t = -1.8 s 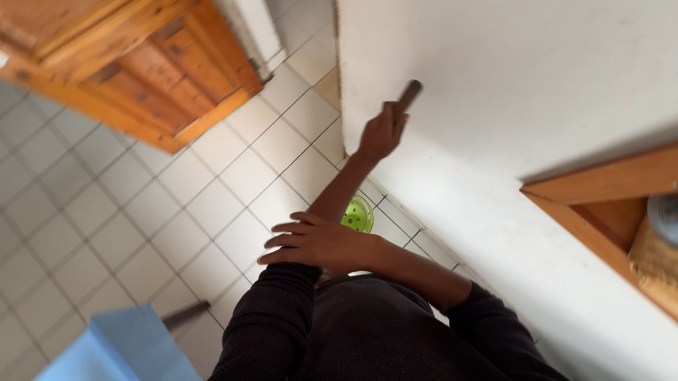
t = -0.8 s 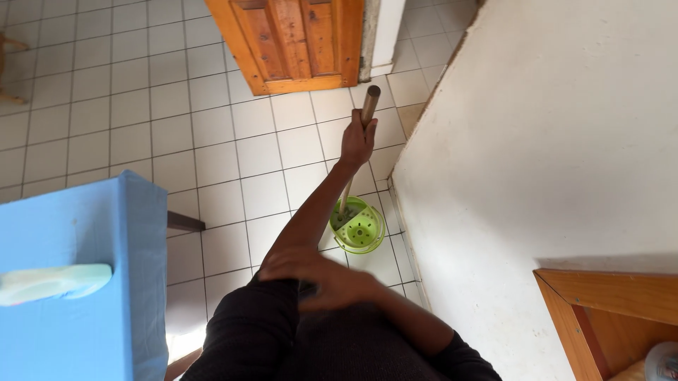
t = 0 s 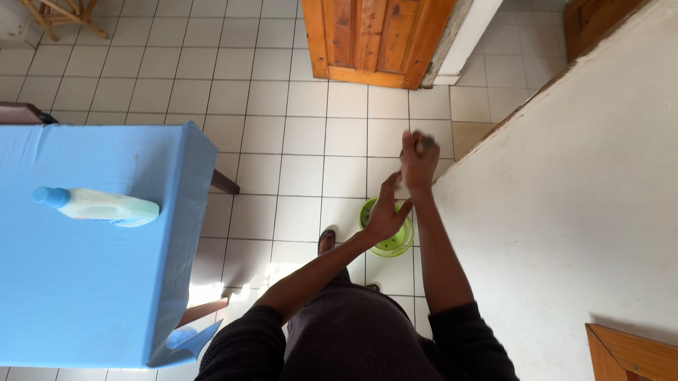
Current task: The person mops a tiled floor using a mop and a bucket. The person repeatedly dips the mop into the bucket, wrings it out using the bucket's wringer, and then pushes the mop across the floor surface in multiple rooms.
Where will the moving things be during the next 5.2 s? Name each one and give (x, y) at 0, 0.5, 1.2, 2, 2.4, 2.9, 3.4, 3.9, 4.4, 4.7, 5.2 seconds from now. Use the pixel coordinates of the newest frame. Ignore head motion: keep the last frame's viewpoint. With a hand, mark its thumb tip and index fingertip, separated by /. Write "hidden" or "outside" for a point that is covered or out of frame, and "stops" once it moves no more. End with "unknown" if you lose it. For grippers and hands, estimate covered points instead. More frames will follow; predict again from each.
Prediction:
mop with wooden handle: (411, 169) (378, 133) (414, 126) (391, 152) (390, 143) (373, 182) (414, 169) (451, 158) (437, 140) (428, 142) (418, 147)
left hand: (409, 204)/(401, 181) (407, 230)/(426, 243) (419, 254)/(430, 288) (392, 311)/(437, 296) (387, 312)/(430, 283) (376, 261)/(389, 253) (316, 197)/(317, 194) (334, 199)/(336, 197) (364, 209)/(366, 209) (377, 210)/(380, 213) (384, 212)/(387, 217)
right hand: (405, 131)/(413, 153) (387, 59)/(386, 75) (450, 56)/(445, 70) (389, 128)/(391, 143) (394, 109)/(396, 124) (359, 171)/(361, 181) (417, 154)/(417, 156) (479, 128)/(469, 140) (448, 111)/(443, 124) (419, 130)/(423, 139) (406, 135)/(410, 144)

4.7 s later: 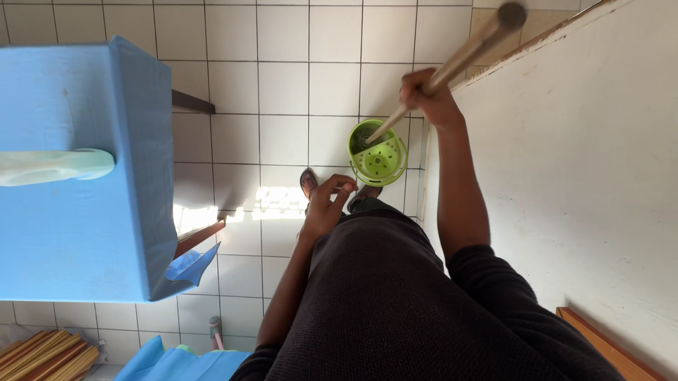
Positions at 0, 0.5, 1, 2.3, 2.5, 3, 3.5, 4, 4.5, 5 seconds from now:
mop with wooden handle: (420, 93) (408, 91) (416, 92) (372, 105) (389, 91) (386, 102) (378, 112) (360, 145) (372, 136) (364, 142)
left hand: (348, 185)/(353, 184) (355, 189)/(361, 189) (344, 194)/(347, 192) (338, 198)/(339, 190) (329, 182)/(332, 175) (279, 156)/(284, 146) (275, 161)/(282, 143) (281, 167)/(289, 158) (300, 184)/(310, 179) (293, 192)/(304, 177)
right hand: (407, 76)/(413, 86) (392, 75)/(398, 87) (435, 34)/(429, 63) (349, 108)/(376, 115) (389, 57)/(384, 76) (413, 58)/(400, 79) (378, 94)/(375, 93) (346, 136)/(347, 142) (365, 118)/(366, 139) (352, 122)/(354, 141)

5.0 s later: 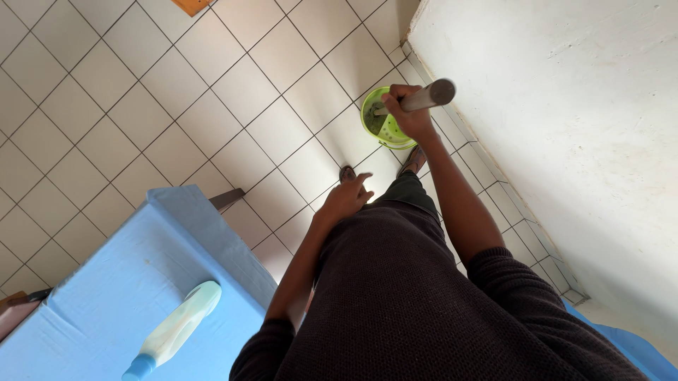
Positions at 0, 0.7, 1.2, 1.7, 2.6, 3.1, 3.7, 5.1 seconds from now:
mop with wooden handle: (405, 104) (433, 88) (432, 103) (426, 127) (381, 134) (431, 127) (423, 95) (367, 59)
left hand: (372, 195)/(370, 177) (352, 183)/(351, 171) (371, 182)/(377, 172) (356, 168)/(354, 170) (392, 148)/(393, 137) (458, 156)/(443, 140) (438, 95)/(437, 88) (368, 63)/(381, 66)
right hand: (382, 96)/(396, 110) (443, 62)/(431, 75) (416, 88)/(415, 105) (401, 119)/(405, 129) (369, 137)/(372, 122) (407, 138)/(407, 125) (411, 111)/(408, 105) (425, 88)/(415, 81)

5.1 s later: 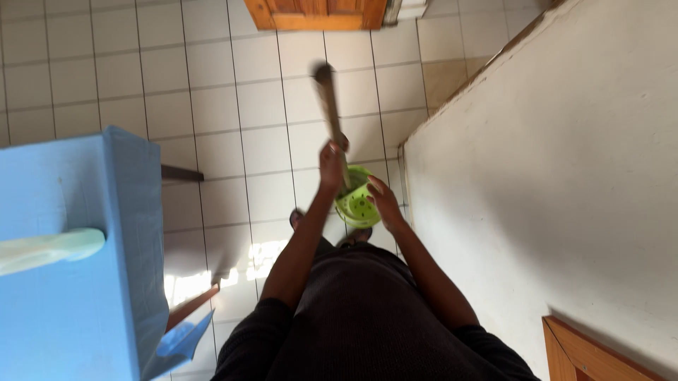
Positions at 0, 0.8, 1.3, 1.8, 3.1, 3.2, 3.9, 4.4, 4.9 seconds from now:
mop with wooden handle: (337, 138) (335, 125) (378, 121) (407, 141) (424, 218) (426, 220) (438, 268) (438, 284) (429, 288)
left hand: (334, 141)/(346, 149) (329, 126)/(348, 122) (400, 111)/(400, 51) (429, 137)/(442, 135) (426, 224)/(432, 215) (428, 228)/(433, 218) (435, 266)/(436, 250) (438, 274)/(438, 263) (422, 258)/(428, 250)
right hand: (370, 185)/(369, 176) (360, 171)/(365, 157) (366, 140)/(364, 127) (401, 136)/(402, 134) (452, 268)/(455, 219) (449, 281)/(456, 226) (462, 327)/(445, 284) (449, 322)/(445, 309) (439, 356)/(441, 328)

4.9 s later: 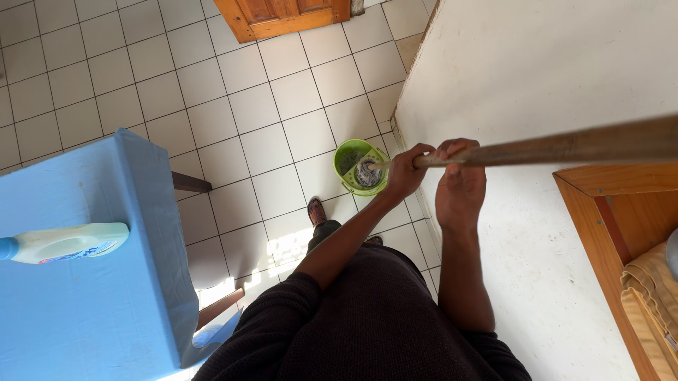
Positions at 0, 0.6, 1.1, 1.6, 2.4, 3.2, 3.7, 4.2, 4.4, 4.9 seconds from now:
mop with wooden handle: (436, 161) (447, 181) (454, 176) (465, 182) (480, 170) (448, 140) (442, 112) (449, 105) (449, 103) (434, 116)
left hand: (428, 161)/(432, 152) (450, 191)/(453, 172) (463, 183)/(465, 177) (480, 171)/(466, 183) (491, 194)/(463, 183) (460, 154)/(447, 157) (459, 119)/(442, 134) (462, 114)/(446, 130) (462, 113)/(445, 129) (446, 120)/(431, 134)
right hand: (451, 166)/(450, 155) (459, 177)/(458, 188) (480, 182)/(487, 193) (572, 228)/(549, 194) (583, 156)/(573, 180) (522, 106)/(527, 110) (512, 51)/(523, 64) (517, 54)/(539, 63) (515, 57)/(538, 69) (478, 83)/(503, 95)

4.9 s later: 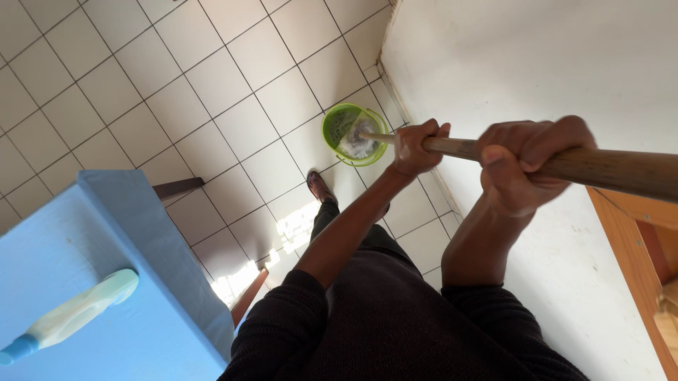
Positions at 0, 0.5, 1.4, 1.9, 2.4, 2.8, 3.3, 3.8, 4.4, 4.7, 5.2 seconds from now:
mop with wooden handle: (436, 145) (449, 192) (496, 237) (502, 222) (500, 217) (474, 198) (437, 189) (411, 173) (434, 178) (439, 168) (440, 104)
left hand: (450, 125)/(433, 143) (453, 182)/(442, 178) (509, 203)/(490, 216) (514, 190)/(495, 197) (509, 218)/(482, 209) (472, 187)/(461, 188) (440, 176)/(437, 177) (413, 165)/(406, 162) (428, 173)/(421, 173) (430, 164)/(422, 165) (434, 126)/(427, 124)
right hand: (497, 141)/(534, 157) (517, 247)/(500, 225) outside outside outside (612, 218)/(637, 250) (475, 199)/(504, 221) (396, 203)/(404, 189) (412, 186)/(418, 190) (417, 169)/(425, 178) (416, 97)/(424, 104)

